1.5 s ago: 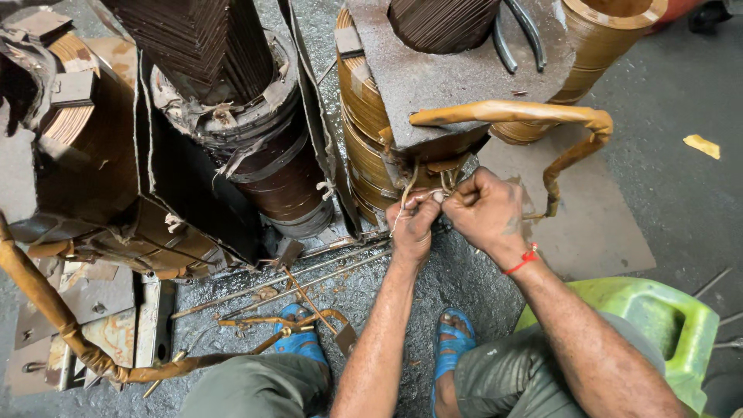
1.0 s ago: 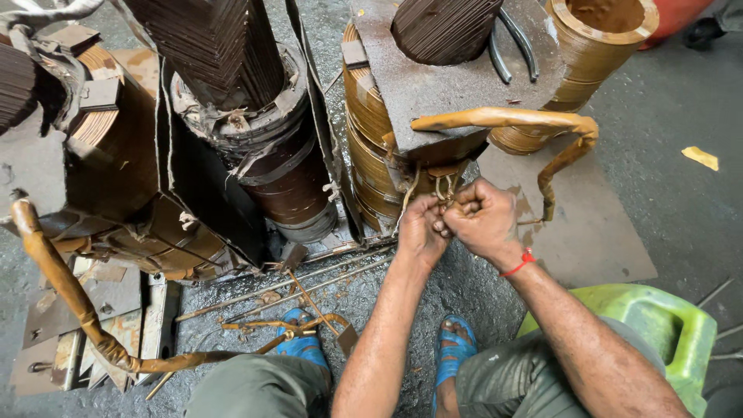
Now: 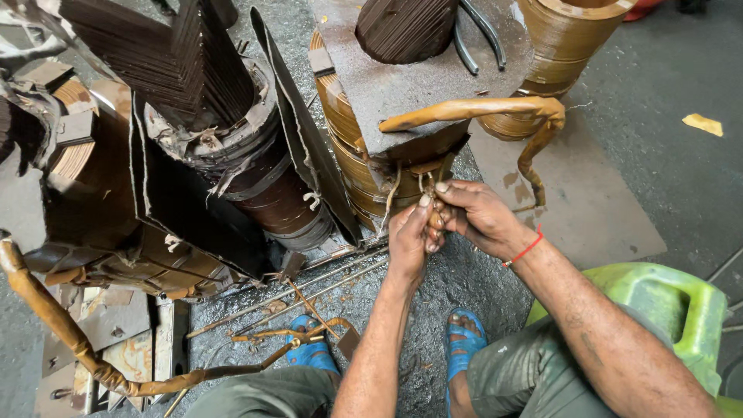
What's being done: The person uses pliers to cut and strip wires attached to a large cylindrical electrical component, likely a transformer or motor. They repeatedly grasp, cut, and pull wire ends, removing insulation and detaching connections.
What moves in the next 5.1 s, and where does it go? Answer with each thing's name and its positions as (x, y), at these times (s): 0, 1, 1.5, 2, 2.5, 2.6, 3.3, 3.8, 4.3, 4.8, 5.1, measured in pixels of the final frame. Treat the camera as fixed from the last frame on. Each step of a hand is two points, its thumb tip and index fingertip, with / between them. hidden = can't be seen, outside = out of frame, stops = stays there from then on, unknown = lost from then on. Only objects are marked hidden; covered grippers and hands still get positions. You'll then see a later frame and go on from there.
dark-handled cutting pliers: (476, 29) (476, 29) (476, 29) (476, 29) (476, 29) (476, 29) (597, 133) (448, 241) (424, 246) (425, 238) (431, 234)
left hand: (421, 202)/(436, 220) (422, 194)/(425, 189) (406, 197)/(412, 190) (406, 192)/(415, 192) (414, 200)/(423, 189) (412, 199)/(425, 191) (422, 185)/(427, 184) (425, 192)/(431, 193) (423, 194)/(433, 193) stops
right hand: (444, 185)/(436, 199) (437, 196)/(442, 193) (449, 199)/(445, 186) (458, 168)/(454, 173) (543, 82)/(546, 87) (528, 41)/(537, 35) (581, 190)/(578, 186) (459, 261)/(451, 267) (447, 257)/(438, 270) (447, 248)/(437, 263) (448, 249)/(439, 266)

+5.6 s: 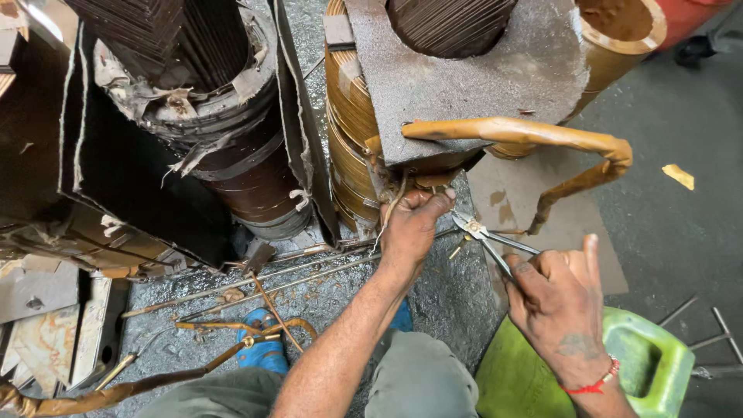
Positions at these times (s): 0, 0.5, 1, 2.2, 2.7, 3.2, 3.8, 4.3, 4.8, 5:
dark-handled cutting pliers: (490, 239) (469, 260) (457, 254) (461, 255) (477, 244) (471, 263) (457, 255) (462, 258) (476, 251) (482, 250)
right hand: (500, 281)/(501, 262) (496, 283)/(479, 309) (486, 270)/(470, 296) (486, 268)/(472, 297) (510, 279)/(533, 286) (502, 275)/(489, 310) (487, 260)/(480, 294) (484, 258)/(479, 294) (495, 277)/(492, 296) (509, 295)/(505, 274)

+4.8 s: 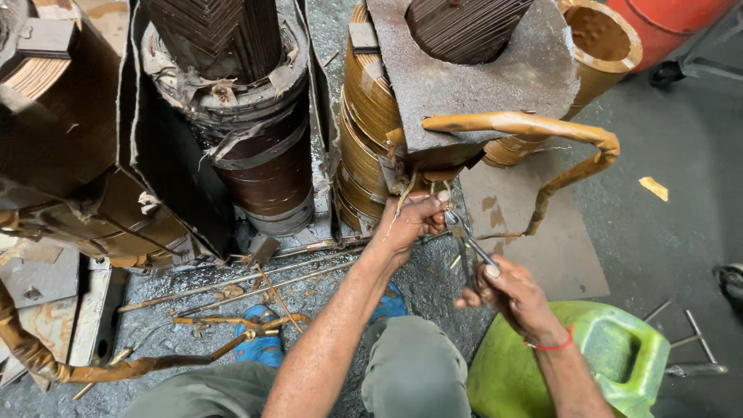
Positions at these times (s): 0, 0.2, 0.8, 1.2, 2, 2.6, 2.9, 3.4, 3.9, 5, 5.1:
dark-handled cutting pliers: (469, 244) (476, 240) (468, 276) (452, 250) (471, 248) (493, 267) (467, 266) (460, 251) (498, 271) (573, 287) (521, 294)
left hand: (442, 198)/(443, 208) (440, 198)/(432, 209) (442, 197)/(441, 213) (437, 196)/(441, 204) (448, 201)/(441, 207) (444, 195)/(444, 206) (431, 192)/(438, 209) (436, 195)/(440, 206) (421, 191)/(424, 205) (444, 230)/(448, 206) (452, 234)/(457, 199)
right hand: (486, 268)/(483, 286) (499, 283)/(496, 263) (501, 289)/(495, 317) (484, 263)/(479, 294) (494, 271)/(480, 275) (515, 291)/(505, 290) (499, 278)/(498, 308) (490, 262)/(488, 287) (517, 288)/(500, 301) (560, 323)/(545, 328) (518, 319)/(506, 319)

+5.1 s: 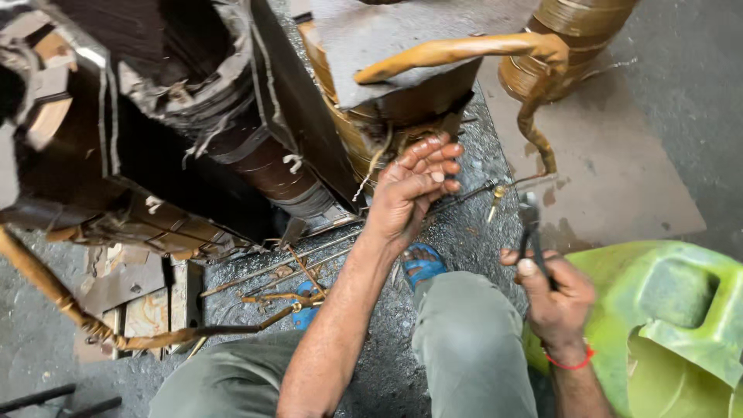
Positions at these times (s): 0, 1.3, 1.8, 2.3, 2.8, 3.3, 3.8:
dark-handled cutting pliers: (531, 235) (457, 244) (456, 213) (446, 219) (419, 212) (415, 207) (418, 227)
thin paper-insulated lead wire: (438, 142) (441, 157) (446, 164) (439, 154) (423, 174) hidden hidden
left hand: (437, 178)/(444, 141) (427, 185)/(417, 173) (425, 195)/(428, 184) (428, 188)/(427, 169) (422, 203)/(421, 177) (412, 200)/(410, 185) (423, 214)/(415, 196)
right hand: (526, 261)/(516, 263) (455, 250)/(459, 262) (465, 226)/(464, 243) (445, 241)/(436, 246) (427, 228)/(402, 211) (423, 226)/(398, 217) (432, 226)/(426, 248)

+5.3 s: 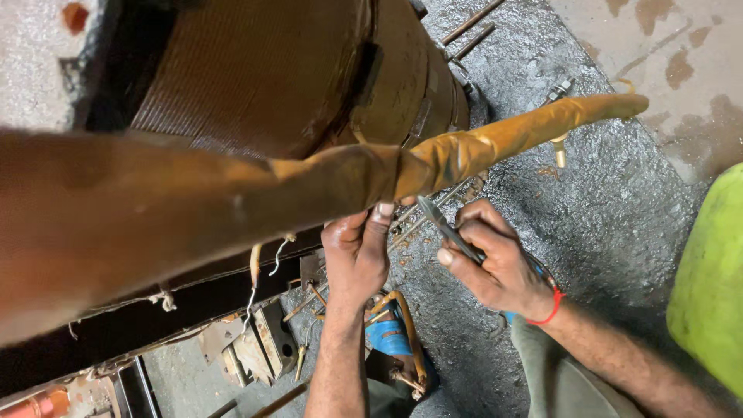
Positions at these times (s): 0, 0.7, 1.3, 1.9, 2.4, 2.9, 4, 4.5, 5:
dark-handled cutting pliers: (449, 232) (428, 201) (429, 210) (426, 209) (421, 215) (423, 227) (450, 239) (472, 254) (441, 251)
thin paper-insulated lead wire: hidden (390, 184) (399, 194) (397, 198) (351, 136) (348, 149) (351, 149) (356, 145) (330, 139)
left hand: (392, 210)/(392, 205) (390, 200)/(383, 179) (414, 207)/(401, 196) (412, 210)/(399, 201) (409, 207)/(390, 196) (403, 208)/(389, 205) (414, 218)/(389, 195) (400, 194)/(400, 204) (382, 205)/(386, 209)
right hand: (446, 254)/(459, 250) (412, 236)/(426, 203) (411, 233)/(420, 203) (413, 244)/(423, 213) (413, 234)/(418, 207) (408, 237)/(430, 213) (453, 262)/(453, 255) (479, 250)/(464, 270) (441, 273)/(415, 258)

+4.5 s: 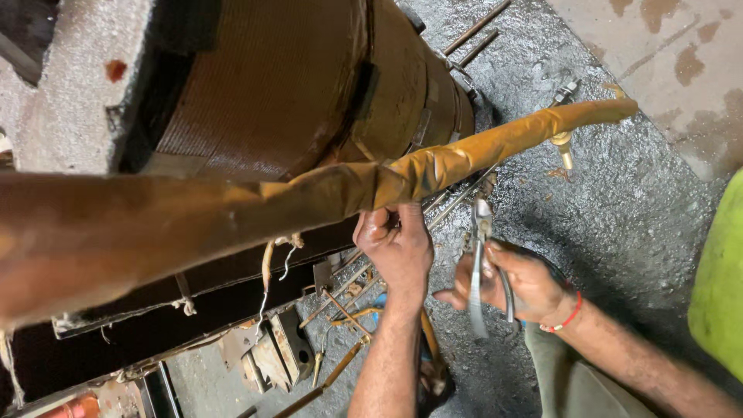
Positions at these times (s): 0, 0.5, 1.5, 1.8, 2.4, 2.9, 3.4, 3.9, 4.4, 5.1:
dark-handled cutting pliers: (484, 253) (454, 251) (423, 231) (411, 234) (404, 239) (400, 243) (406, 236) (434, 261) (418, 240) (406, 242)
thin paper-insulated lead wire: (365, 151) (339, 147) (342, 144) (343, 143) (344, 144) (340, 151) (339, 154) (344, 161) stops
left hand: (409, 197)/(410, 206) (392, 208)/(396, 212) (406, 232)/(396, 233) (397, 228)/(393, 218) (391, 221)/(398, 216) (383, 216)/(389, 218) (389, 222)/(391, 215) (413, 252)/(395, 215) (403, 237)/(395, 215) (396, 241)/(390, 212)
right hand: (491, 249)/(477, 270) (455, 274)/(429, 259) (440, 254)/(417, 255) (419, 258)/(405, 258) (403, 254)/(401, 263) (410, 258)/(403, 280) (401, 250)/(398, 258) (445, 290)/(442, 310) (438, 261)/(428, 271) (431, 253)/(417, 268)

